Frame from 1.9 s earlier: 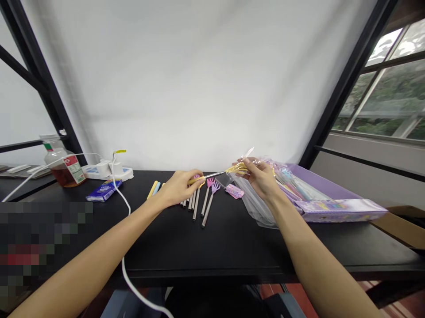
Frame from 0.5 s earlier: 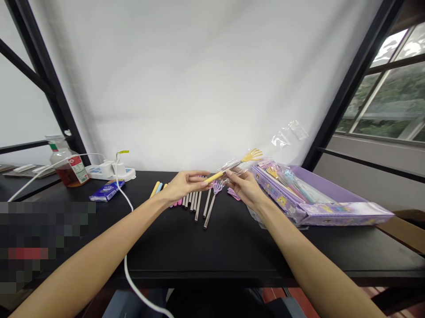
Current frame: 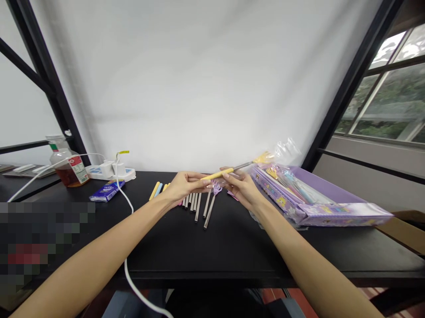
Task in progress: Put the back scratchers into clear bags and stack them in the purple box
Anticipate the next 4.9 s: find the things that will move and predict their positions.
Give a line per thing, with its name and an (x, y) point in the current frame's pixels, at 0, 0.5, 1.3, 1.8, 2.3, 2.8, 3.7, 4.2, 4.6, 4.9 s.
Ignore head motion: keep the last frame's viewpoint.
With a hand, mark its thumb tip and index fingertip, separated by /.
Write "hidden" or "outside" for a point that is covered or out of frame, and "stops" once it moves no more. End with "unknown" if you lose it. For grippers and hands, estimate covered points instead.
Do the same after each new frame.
yellow back scratcher: (237, 168) (238, 172) (240, 173) (241, 173) (241, 173) (239, 176) (246, 169) (226, 179) (232, 177) (233, 178)
clear plastic bag: (256, 163) (251, 169) (248, 170) (248, 169) (251, 170) (250, 173) (250, 165) (228, 169) (234, 169) (236, 170)
left hand: (210, 182)/(210, 178) (210, 183)/(208, 179) (210, 192)/(213, 181) (210, 192)/(210, 186) (209, 193)/(206, 189) (208, 191)/(202, 186) (218, 198)/(218, 192) (223, 201)/(222, 202) (222, 198)/(223, 199) (224, 198)/(226, 200)
right hand: (225, 173)/(221, 170) (229, 169)/(224, 167) (233, 165)/(229, 168) (234, 166)/(230, 168) (229, 171)/(225, 171) (222, 177)/(220, 174) (238, 161)/(236, 167) (234, 154)/(228, 153) (231, 158)/(228, 160) (235, 159)/(232, 161)

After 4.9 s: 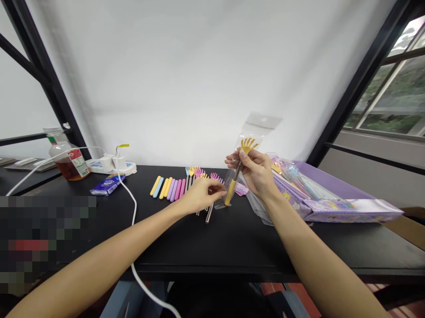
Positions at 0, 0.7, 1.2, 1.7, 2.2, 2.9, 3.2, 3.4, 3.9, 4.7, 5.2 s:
yellow back scratcher: (237, 172) (235, 174) (236, 174) (234, 171) (233, 170) (231, 171) (230, 171) (230, 172) (246, 162) (245, 166) (243, 170)
clear plastic bag: (240, 164) (238, 163) (239, 163) (235, 165) (235, 165) (233, 166) (232, 166) (231, 167) (250, 157) (247, 164) (244, 167)
left hand: (227, 193)/(229, 194) (235, 196)/(232, 197) (235, 197)/(230, 201) (231, 195)/(225, 201) (229, 195)/(223, 199) (229, 197)/(224, 201) (229, 197)/(224, 201) (229, 197)/(224, 201) (230, 194)/(231, 187) (222, 197)/(223, 179) (223, 193)/(219, 169)
right hand: (240, 152)/(236, 154) (238, 153)/(232, 156) (239, 155)/(234, 157) (240, 142)/(234, 142) (240, 143)/(235, 147) (236, 145)/(232, 149) (234, 146)/(231, 150) (234, 147)/(230, 150) (262, 139)/(255, 142) (253, 150)/(255, 154) (248, 153)/(250, 157)

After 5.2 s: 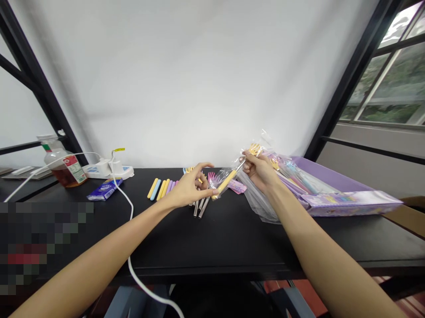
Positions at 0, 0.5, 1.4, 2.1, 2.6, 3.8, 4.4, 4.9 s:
yellow back scratcher: (238, 169) (236, 167) (230, 209) (232, 224) (234, 225) (236, 227) stops
clear plastic bag: (239, 165) (239, 164) (230, 213) (234, 229) (234, 230) (237, 230) stops
small pink-purple label card: (237, 186) (237, 186) (237, 186) (237, 186) (234, 185) (209, 173) (208, 179) (209, 179)
left hand: (218, 193)/(214, 168) (217, 182)/(214, 184) (209, 176)/(204, 166) (206, 178)/(202, 181) (198, 178)/(206, 182) (209, 177)/(206, 173) (210, 173)/(205, 175) (210, 173)/(206, 171)
right hand: (242, 151)/(245, 155) (247, 148)/(247, 151) (211, 181)/(212, 177) (236, 186)/(240, 183) (237, 188)/(239, 183) (218, 172)/(211, 171) (218, 176)/(209, 176) (222, 176)/(212, 176)

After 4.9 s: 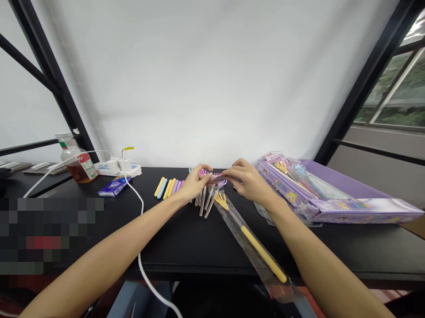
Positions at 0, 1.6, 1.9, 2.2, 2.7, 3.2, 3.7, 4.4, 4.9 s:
yellow back scratcher: (244, 231) hidden (243, 231) (244, 232) (244, 231) (238, 216) (225, 192) (310, 162) (309, 179)
clear plastic bag: (244, 232) (243, 233) (243, 234) (244, 234) (244, 234) (238, 219) (225, 194) (307, 158) (307, 176)
small pink-purple label card: (216, 179) (214, 182) (214, 182) (215, 187) (216, 186) (208, 170) (192, 158) (291, 124) (295, 154)
right hand: (228, 177)/(218, 177) (219, 189)/(207, 184) (217, 189)/(205, 184) (223, 181)/(217, 180) (222, 214)/(237, 210) (216, 195)/(229, 198) (218, 199)/(227, 204) (297, 154)/(302, 149) (309, 180)/(300, 175)

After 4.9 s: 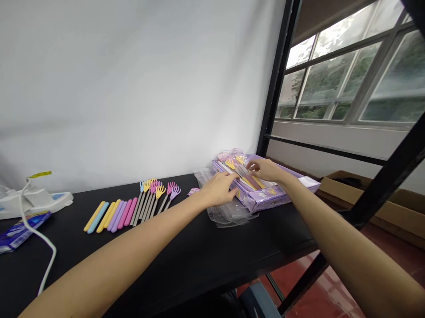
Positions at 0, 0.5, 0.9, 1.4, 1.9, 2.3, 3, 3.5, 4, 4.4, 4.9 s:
yellow back scratcher: (250, 173) (242, 177) stops
small pink-purple label card: (236, 153) (224, 156) stops
purple scratcher claw on metal rod: (168, 204) (168, 204) (168, 204) (171, 216) (170, 192) (167, 194) (168, 182) (183, 166) (184, 169) (182, 170) (177, 177)
purple scratcher handle: (119, 216) (119, 216) (119, 216) (119, 216) (119, 216) (119, 216) (130, 202) (135, 195) (131, 192) (129, 192) (128, 199)
left hand: (237, 189)/(240, 179) (218, 185)/(223, 182) (161, 185)/(158, 191) (127, 201)/(126, 204) (121, 210)/(121, 213) (122, 211)/(124, 202) (139, 191)/(143, 185) (146, 196)/(154, 191) (142, 191)/(150, 187) (142, 191)/(149, 186) (144, 197)/(152, 193)
right hand: (252, 173)/(246, 170) (234, 165)/(233, 166) (177, 190)/(179, 190) (169, 215)/(167, 208) (169, 193)/(165, 192) (165, 196)/(163, 194) (162, 184)/(173, 172) (166, 168)/(176, 161) (165, 171)/(173, 170) (164, 173)/(171, 172) (164, 180)/(171, 179)

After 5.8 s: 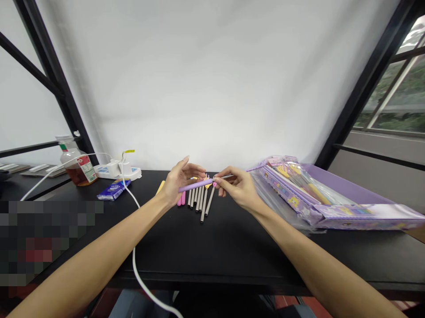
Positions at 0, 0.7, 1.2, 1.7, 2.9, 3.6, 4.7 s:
purple scratcher claw on metal rod: (232, 176) (241, 167) (246, 164) (233, 171) (234, 173) (233, 176) (227, 174)
purple scratcher handle: (196, 185) (210, 184) (213, 175) (197, 180) (197, 185) (199, 187) (206, 180)
left hand: (189, 156)/(203, 171) (221, 186)/(221, 185) (211, 178)/(213, 181) (188, 155)/(207, 161) (179, 150)/(199, 161) (184, 152)/(201, 166) (208, 183)/(210, 177)
right hand: (214, 180)/(217, 180) (222, 173)/(222, 168) (236, 162)/(236, 158) (227, 169)/(229, 170) (223, 172)/(229, 176) (217, 177)/(224, 180) (223, 173)/(228, 170)

